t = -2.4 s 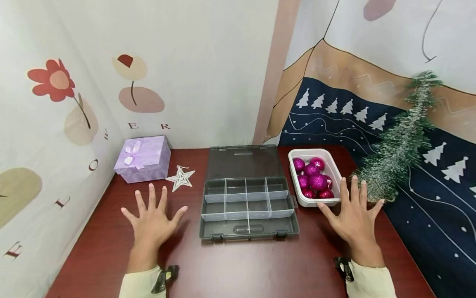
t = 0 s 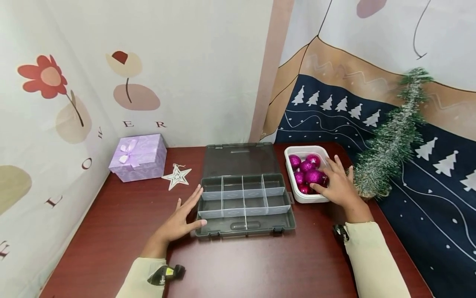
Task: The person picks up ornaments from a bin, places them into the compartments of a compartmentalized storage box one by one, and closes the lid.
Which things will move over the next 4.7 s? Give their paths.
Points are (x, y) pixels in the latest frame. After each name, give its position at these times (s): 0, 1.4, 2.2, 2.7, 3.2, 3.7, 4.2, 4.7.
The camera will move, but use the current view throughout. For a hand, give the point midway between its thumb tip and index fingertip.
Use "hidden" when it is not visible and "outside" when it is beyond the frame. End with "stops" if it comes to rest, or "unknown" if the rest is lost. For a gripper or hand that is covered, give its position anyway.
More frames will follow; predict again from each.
glittery magenta ball ornament: (314, 177) (312, 168) (300, 165) (282, 168) (265, 164) (246, 163) (231, 167) (223, 172)
right hand: (309, 176) (306, 168) (294, 165) (279, 168) (260, 165) (240, 164) (226, 167) (216, 173)

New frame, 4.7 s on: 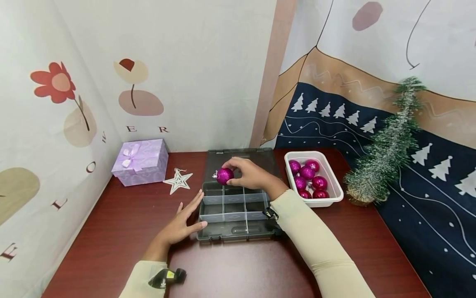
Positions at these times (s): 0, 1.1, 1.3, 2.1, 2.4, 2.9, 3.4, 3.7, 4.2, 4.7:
glittery magenta ball ornament: (225, 175) (215, 182) (214, 184) (213, 189) stops
right hand: (218, 177) (207, 182) (206, 184) (205, 189) (206, 189) (210, 185) (218, 180) (228, 175) (252, 171) (275, 168)

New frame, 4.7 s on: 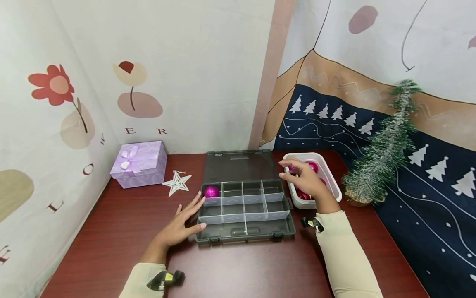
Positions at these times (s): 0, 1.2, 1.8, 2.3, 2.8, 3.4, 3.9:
right hand: (274, 169) (302, 166) (300, 171) (300, 173) (300, 170) (301, 167) (298, 166)

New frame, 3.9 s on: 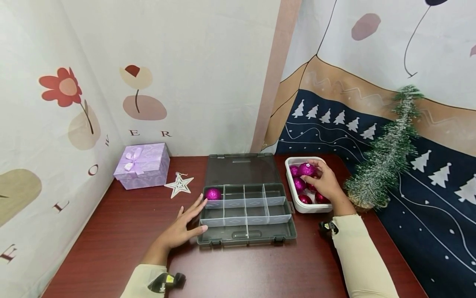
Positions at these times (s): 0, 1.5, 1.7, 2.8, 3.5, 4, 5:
glittery magenta ball ornament: (306, 170) (292, 166) (286, 165) (254, 164) (239, 177) (235, 185) (234, 191)
right hand: (300, 170) (288, 165) (283, 165) (248, 166) (232, 179) (226, 186) (226, 192)

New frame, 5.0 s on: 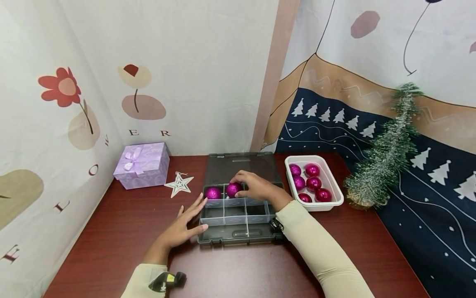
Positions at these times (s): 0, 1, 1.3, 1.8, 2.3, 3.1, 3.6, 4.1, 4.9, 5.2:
right hand: (226, 191) (228, 190) (234, 186) (251, 176) (271, 173) (293, 174) (294, 176) stops

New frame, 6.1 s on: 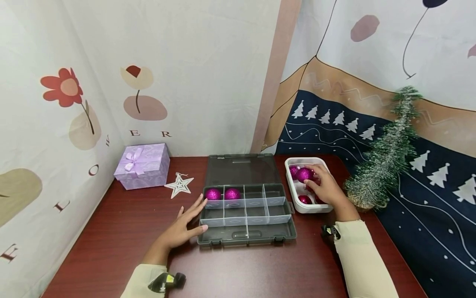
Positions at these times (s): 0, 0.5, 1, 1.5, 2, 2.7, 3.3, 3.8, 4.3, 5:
glittery magenta ball ornament: (304, 175) (302, 172) (295, 173) (287, 170) (274, 173) (262, 176) (257, 180) (257, 184) (255, 188) (255, 190)
right hand: (299, 174) (296, 173) (288, 173) (281, 171) (267, 172) (257, 176) (253, 181) (251, 184) (249, 187) (248, 189)

